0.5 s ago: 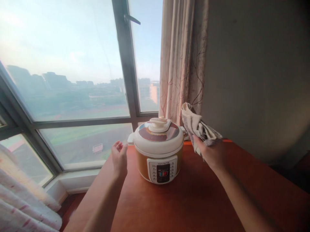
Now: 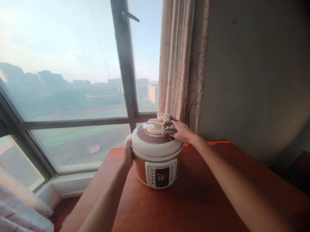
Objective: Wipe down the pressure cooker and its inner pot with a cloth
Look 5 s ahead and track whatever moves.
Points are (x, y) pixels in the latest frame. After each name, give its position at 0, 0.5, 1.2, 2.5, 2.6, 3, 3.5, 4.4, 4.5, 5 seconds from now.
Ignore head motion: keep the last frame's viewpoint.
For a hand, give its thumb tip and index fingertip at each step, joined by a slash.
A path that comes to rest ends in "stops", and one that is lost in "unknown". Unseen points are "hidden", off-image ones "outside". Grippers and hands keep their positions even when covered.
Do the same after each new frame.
white and gold pressure cooker: (157, 155) (158, 155) (159, 164) (158, 165) stops
gray and cream cloth: (168, 124) (175, 120) (179, 126) (171, 130) (173, 126) (175, 126) (179, 147) (176, 132) (177, 133) (176, 144)
right hand: (170, 134)/(168, 124) (172, 123)/(175, 126) (179, 132)/(178, 132) (170, 136)/(167, 123) (170, 131)/(167, 121) (175, 133)/(173, 126) (181, 167)/(173, 146) (171, 137)/(170, 127) (172, 139)/(170, 130) (168, 160)/(161, 142)

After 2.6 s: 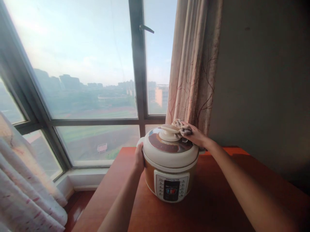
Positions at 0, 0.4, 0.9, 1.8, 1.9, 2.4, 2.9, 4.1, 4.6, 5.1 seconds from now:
gray and cream cloth: (183, 129) (185, 129) (190, 148) (186, 135) (187, 136) (187, 146) (186, 148) (178, 163) (151, 140) (172, 157)
right hand: (180, 133)/(176, 123) (184, 136)/(182, 129) (191, 168)/(184, 147) (181, 139)/(179, 130) (181, 141)/(180, 132) (179, 161)/(172, 142) (186, 161)/(181, 139) (175, 182)/(167, 159) (141, 156)/(140, 143) (166, 175)/(158, 149)

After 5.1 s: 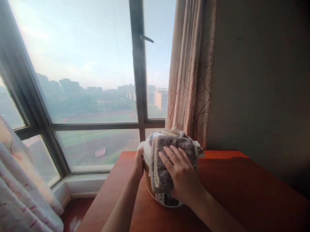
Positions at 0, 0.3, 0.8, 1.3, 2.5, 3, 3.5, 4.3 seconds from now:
gray and cream cloth: (172, 161) (188, 151) (182, 132) (169, 123) (174, 128) (190, 139) (182, 131) (170, 125)
right hand: (167, 179)/(159, 153) (188, 161)/(184, 143) (183, 136)/(179, 131) (167, 124)/(168, 125) (174, 129)/(174, 130) (187, 141)/(184, 137) (182, 135)/(179, 131) (169, 128)/(169, 129)

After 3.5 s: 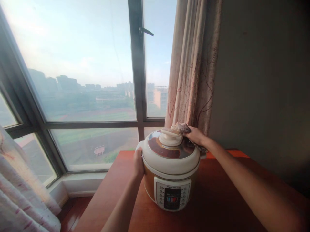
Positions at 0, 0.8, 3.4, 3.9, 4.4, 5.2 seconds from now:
gray and cream cloth: (183, 130) (170, 124) (185, 169) (162, 157) (161, 168) (153, 144)
left hand: (141, 146)/(147, 149) (142, 147)/(143, 154) (136, 182)/(145, 179) (152, 210)/(158, 203) (195, 183)/(188, 157) (153, 151)/(154, 137)
right hand: (183, 134)/(180, 130) (170, 127)/(169, 128) (182, 181)/(177, 161) (135, 184)/(139, 151) (141, 150)/(143, 141) (188, 136)/(185, 134)

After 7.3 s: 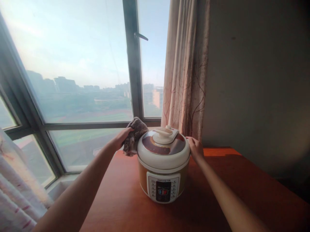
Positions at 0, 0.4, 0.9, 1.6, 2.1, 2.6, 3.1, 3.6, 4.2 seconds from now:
gray and cream cloth: hidden (145, 141) (147, 134) (171, 124) (166, 124) (150, 128) (165, 127) (148, 127) (146, 147)

